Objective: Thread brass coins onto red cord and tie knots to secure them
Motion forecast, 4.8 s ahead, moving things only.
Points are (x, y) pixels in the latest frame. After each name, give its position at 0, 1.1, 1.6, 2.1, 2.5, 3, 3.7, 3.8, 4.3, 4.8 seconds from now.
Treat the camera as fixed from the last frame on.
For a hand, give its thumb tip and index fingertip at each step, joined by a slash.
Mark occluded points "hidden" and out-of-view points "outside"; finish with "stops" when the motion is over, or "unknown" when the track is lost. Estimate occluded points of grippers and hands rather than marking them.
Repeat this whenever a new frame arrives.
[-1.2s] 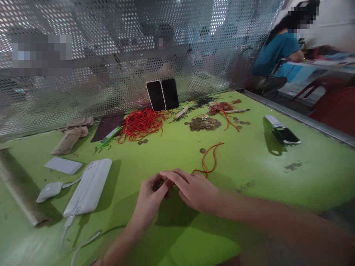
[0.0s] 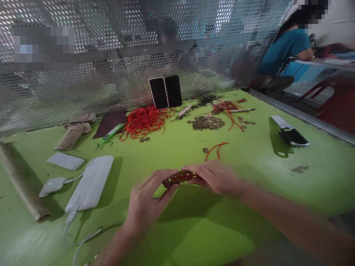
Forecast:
red cord strung with brass coins: (179, 177) (180, 182) (181, 176) (180, 178) (179, 180) (177, 186) (178, 183) stops
right hand: (188, 179)/(182, 170) (189, 187)/(183, 176) (191, 182)/(186, 169) (190, 183)/(186, 171) (190, 184)/(185, 173) (189, 189)/(182, 179) (189, 188)/(183, 178) (189, 188)/(183, 178) (188, 188)/(181, 171) (190, 184)/(183, 175)

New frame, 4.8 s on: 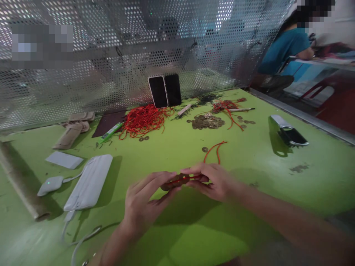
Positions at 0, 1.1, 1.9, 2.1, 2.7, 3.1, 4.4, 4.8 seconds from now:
red cord strung with brass coins: (176, 182) (173, 185) (170, 182) (169, 181) (168, 179) (173, 191) (172, 189) (170, 188)
single brass coin: (205, 149) (205, 149) (205, 149) (205, 149) (205, 149) hidden (204, 148) (197, 155)
left hand: (174, 186)/(175, 175) (178, 192)/(176, 179) (178, 183)/(177, 187) (177, 181)/(176, 186) (173, 178)/(172, 182) (184, 191)/(184, 195) (182, 187)/(183, 188) (181, 187)/(182, 187)
right hand: (189, 184)/(182, 175) (186, 189)/(179, 179) (185, 185)/(183, 180) (185, 181)/(183, 179) (239, 112)/(236, 125) (205, 148)/(203, 152) (205, 152)/(200, 147) (197, 156)/(197, 153)

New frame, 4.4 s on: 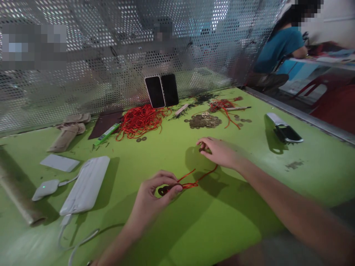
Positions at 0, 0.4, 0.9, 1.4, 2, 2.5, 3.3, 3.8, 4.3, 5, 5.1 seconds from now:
red cord strung with brass coins: (170, 189) (168, 188) (163, 185) (163, 184) (159, 182) (164, 185) (166, 183) (169, 185) stops
single brass coin: (202, 147) (194, 155) (190, 159) (190, 155) (191, 155) (189, 161) (187, 172) (185, 179) stops
left hand: (180, 187)/(181, 188) (179, 187)/(180, 187) (173, 183)/(175, 182) (172, 182)/(174, 181) (167, 179)/(168, 180) (173, 181)/(175, 182) (175, 181)/(177, 180) (180, 183)/(180, 185) (182, 186)/(181, 188) (178, 184)/(178, 184) (179, 185)/(178, 185)
right hand: (203, 151)/(197, 146) (195, 156)/(194, 152) (191, 159)/(188, 156) (193, 156)/(189, 152) (194, 155)/(191, 151) (193, 159)/(189, 156) (189, 171)/(186, 167) (189, 180)/(186, 174) (187, 183)/(184, 177) (195, 153)/(197, 148) (205, 138)/(208, 134)

